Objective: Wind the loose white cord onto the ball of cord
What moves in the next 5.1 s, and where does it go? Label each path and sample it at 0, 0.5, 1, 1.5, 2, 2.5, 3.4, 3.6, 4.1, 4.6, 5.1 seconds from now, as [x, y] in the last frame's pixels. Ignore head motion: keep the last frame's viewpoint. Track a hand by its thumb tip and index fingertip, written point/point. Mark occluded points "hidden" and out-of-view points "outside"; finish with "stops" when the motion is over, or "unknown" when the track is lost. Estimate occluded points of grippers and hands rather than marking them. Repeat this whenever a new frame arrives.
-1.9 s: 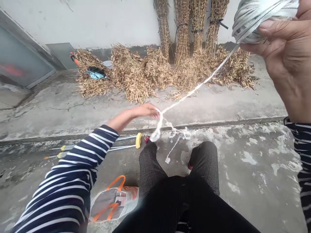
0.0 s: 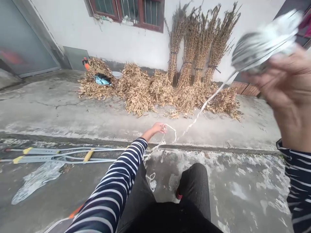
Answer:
ball of white cord: [262, 47] [203, 96] [204, 93] [214, 94] [193, 113] [193, 114] [188, 121] [193, 118] [194, 122] [209, 107] [186, 127]
loose white cord: [170, 133] [165, 162] [180, 150] [170, 140] [183, 158] [184, 150] [175, 153] [173, 154] [170, 151] [173, 157] [173, 160]
left hand: [166, 129]/[165, 131] [188, 116]/[189, 115] [193, 126]/[192, 124] [177, 130]/[176, 133] [196, 125]/[194, 121] [192, 122]/[189, 127] unknown
right hand: [257, 64]/[263, 42] [205, 100]/[204, 92] [205, 100]/[204, 89] [215, 100]/[214, 91] [194, 117]/[192, 109] [197, 117]/[193, 110] [193, 126]/[187, 117] [198, 123]/[193, 114] [200, 129]/[194, 116] [211, 113]/[210, 104] [185, 133]/[186, 124]

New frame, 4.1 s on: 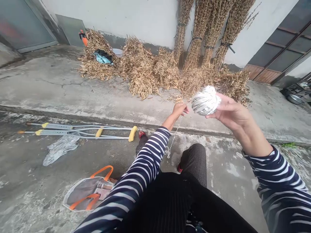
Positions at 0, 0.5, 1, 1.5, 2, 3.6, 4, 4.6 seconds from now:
ball of white cord: [205, 102] [222, 88] [193, 110] [181, 132] [184, 139] hidden hidden [250, 93]
loose white cord: [175, 133] [178, 137] [179, 139] [174, 146] [174, 138] [206, 95] [173, 111] [176, 119]
left hand: [189, 105]/[187, 109] [188, 130]/[187, 133] [187, 120]/[191, 124] [182, 112]/[188, 117] [191, 124]/[183, 125] [196, 92]/[197, 97] [173, 103]/[174, 105] unknown
right hand: [211, 109]/[205, 96] [223, 94]/[223, 85] [191, 116]/[192, 107] [182, 137]/[180, 125] [187, 146]/[186, 131] unknown

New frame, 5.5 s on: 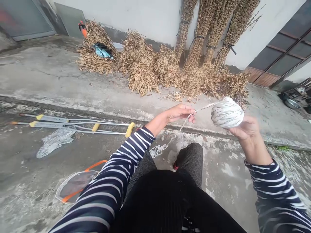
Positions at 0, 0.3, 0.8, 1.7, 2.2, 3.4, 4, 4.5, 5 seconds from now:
ball of white cord: [227, 113] [231, 116] [243, 94] [206, 112] [208, 107] [263, 58] [209, 98] [214, 86] [215, 85]
loose white cord: [182, 127] [180, 129] [174, 129] [176, 133] [176, 136] [162, 137] [186, 129] [174, 132] [181, 130]
left hand: [197, 111]/[193, 117] [190, 124]/[187, 129] [181, 122]/[181, 128] [200, 114]/[201, 110] [193, 114]/[193, 113] [165, 139]/[163, 136] [198, 105]/[198, 107] [193, 112]/[195, 112] [188, 126]/[188, 127]
right hand: [234, 119]/[224, 98] [237, 122]/[224, 102] [244, 106]/[245, 81] [212, 116]/[205, 101] [214, 112]/[209, 95] [265, 72]/[270, 43] [216, 103]/[209, 87] [220, 91]/[217, 80] [219, 89]/[218, 77]

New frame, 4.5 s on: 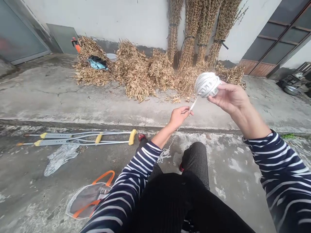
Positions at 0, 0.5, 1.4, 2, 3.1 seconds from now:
ball of white cord: [207, 85] [208, 84] [200, 81] [213, 73] [186, 124]
loose white cord: [175, 135] [182, 132] [175, 134] [178, 133] [171, 145]
left hand: [191, 113]/[193, 112] [188, 127]/[188, 128] [188, 109]/[187, 104] [187, 121]/[185, 123] [181, 117]/[182, 119]
right hand: [214, 89]/[210, 79] [213, 88]/[211, 76] [203, 96]/[211, 69] [212, 84]/[221, 66] [182, 132]/[184, 121]

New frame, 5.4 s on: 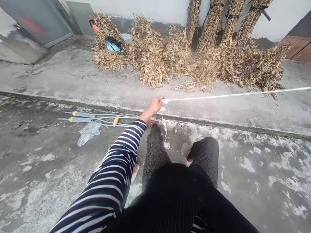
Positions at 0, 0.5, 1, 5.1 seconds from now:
loose white cord: [165, 102] [168, 113] [171, 125] [200, 150]

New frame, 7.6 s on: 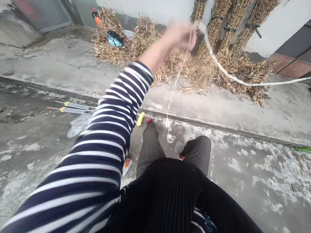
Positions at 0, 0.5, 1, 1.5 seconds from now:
ball of white cord: hidden hidden [303, 44] [256, 57]
loose white cord: hidden hidden [189, 117] [220, 114]

